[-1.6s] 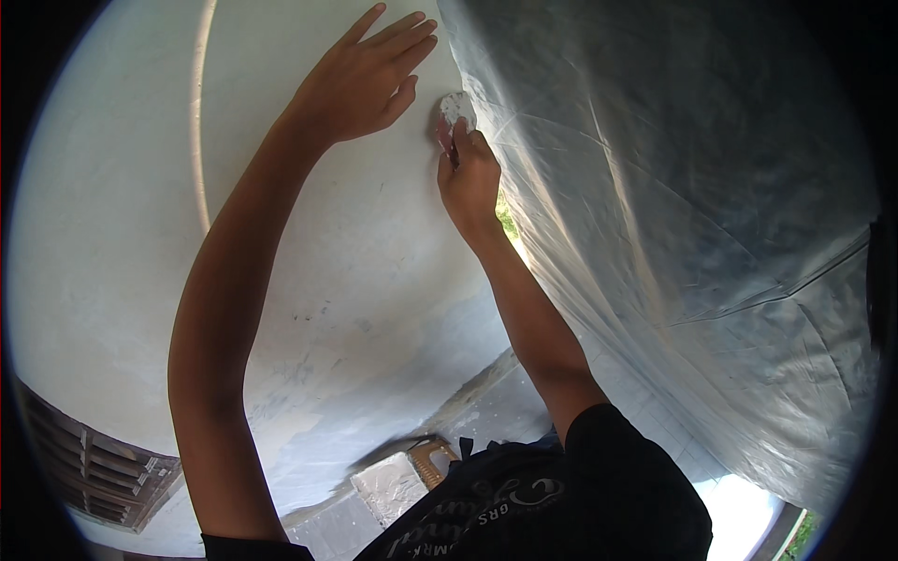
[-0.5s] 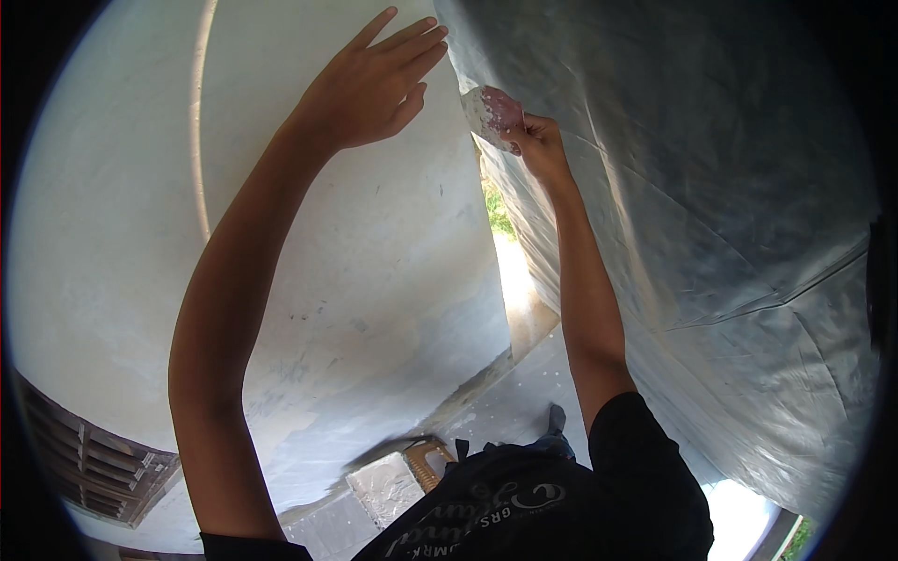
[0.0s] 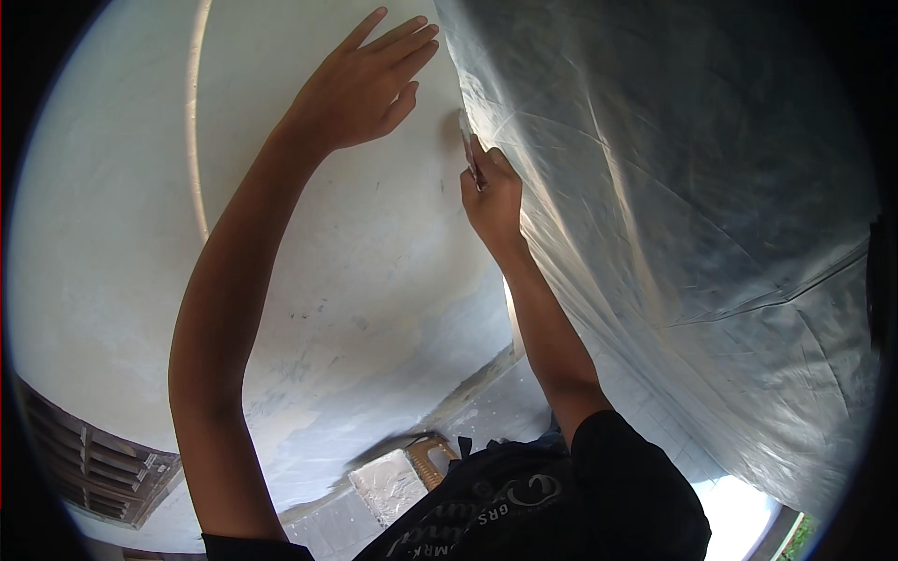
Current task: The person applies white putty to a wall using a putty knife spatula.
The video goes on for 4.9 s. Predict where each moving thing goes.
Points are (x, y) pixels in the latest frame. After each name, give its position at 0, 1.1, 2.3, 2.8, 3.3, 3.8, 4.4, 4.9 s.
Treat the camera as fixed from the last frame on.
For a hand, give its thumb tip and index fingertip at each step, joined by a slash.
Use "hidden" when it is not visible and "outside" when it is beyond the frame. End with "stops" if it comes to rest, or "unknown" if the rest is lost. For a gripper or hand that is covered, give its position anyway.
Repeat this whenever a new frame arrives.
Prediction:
red plastic putty scraper: (469, 143) (425, 203) (377, 207) (380, 197) (460, 202) (456, 167) (481, 158) (479, 187)
left hand: (409, 83)/(431, 46) (405, 81)/(433, 51) (393, 86)/(411, 46) (392, 91)/(411, 48) (389, 93)/(408, 53) unknown
right hand: (467, 176)/(471, 138) (423, 239)/(426, 196) (375, 244)/(376, 203) (386, 234)/(382, 194) (456, 228)/(454, 222) (443, 199)/(458, 165) (468, 186)/(477, 151) (466, 216)/(477, 177)

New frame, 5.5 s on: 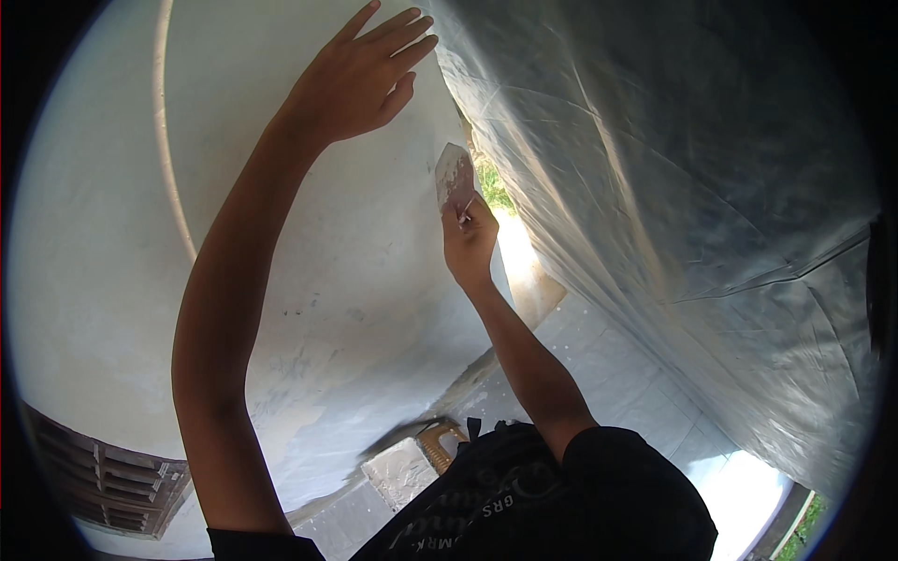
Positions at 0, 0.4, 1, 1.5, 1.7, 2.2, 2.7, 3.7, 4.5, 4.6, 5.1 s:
red plastic putty scraper: (456, 180) (418, 192) (470, 166) (502, 123) (485, 121) (491, 135) (463, 174) (497, 183) (424, 227) (460, 172) (452, 173)
right hand: (445, 210)/(447, 182) (416, 226)/(421, 188) (472, 194)/(469, 163) (507, 139)/(500, 134) (491, 134)/(487, 131) (489, 155)/(486, 142) (458, 203)/(462, 169) (502, 198)/(495, 193) (428, 256)/(424, 223) (448, 208)/(450, 174) (441, 206)/(445, 166)

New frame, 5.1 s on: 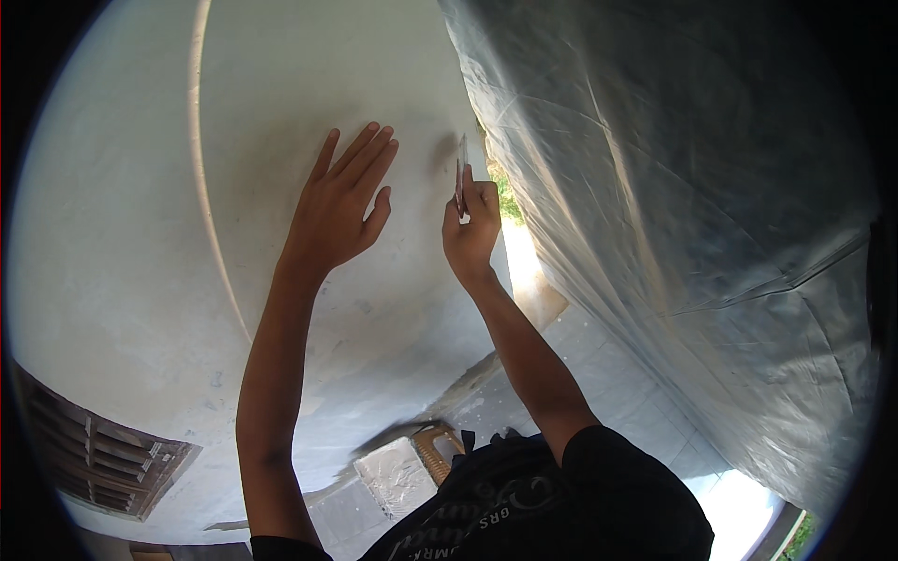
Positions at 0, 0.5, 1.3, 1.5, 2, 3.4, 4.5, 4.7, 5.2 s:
red plastic putty scraper: (462, 175) (449, 211) (459, 361) (437, 414) (396, 466) (403, 463) (405, 455) (408, 465) (411, 475)
left hand: (374, 187)/(392, 143) (362, 212)/(372, 170) (347, 382)/(342, 348) (335, 434)/(331, 406) (326, 486)/(323, 468) (378, 478)/(382, 468) (377, 474)/(379, 463) (381, 479)/(380, 468) (386, 483)/(385, 472)
right hand: (449, 207)/(455, 168) (450, 232)/(442, 231) (467, 378)/(459, 364) (443, 422)/(439, 411) (400, 473)/(401, 465) (406, 467)/(408, 462) (407, 460)/(409, 455) (412, 470)/(414, 465) (417, 479)/(417, 474)

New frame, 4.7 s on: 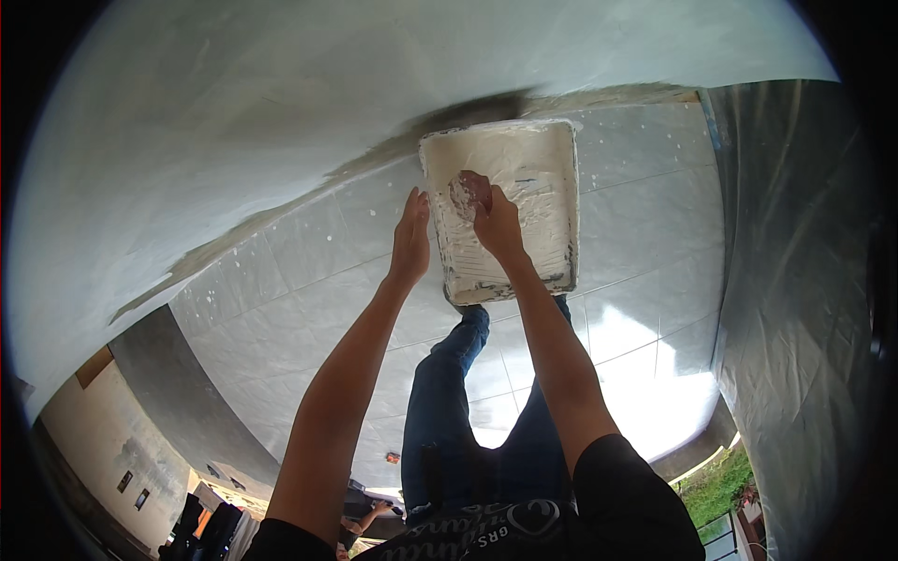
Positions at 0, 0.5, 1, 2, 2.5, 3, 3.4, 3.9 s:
red plastic putty scraper: (470, 194) (466, 215) (466, 214) (726, 184) hidden hidden hidden hidden
left hand: (422, 207)/(415, 187) (427, 219)/(420, 197) (428, 220)/(421, 201) (689, 118)/(665, 43) unknown
right hand: (476, 205)/(482, 197) (474, 225)/(478, 216) (473, 224)/(479, 214) (730, 210)/(725, 176) unknown

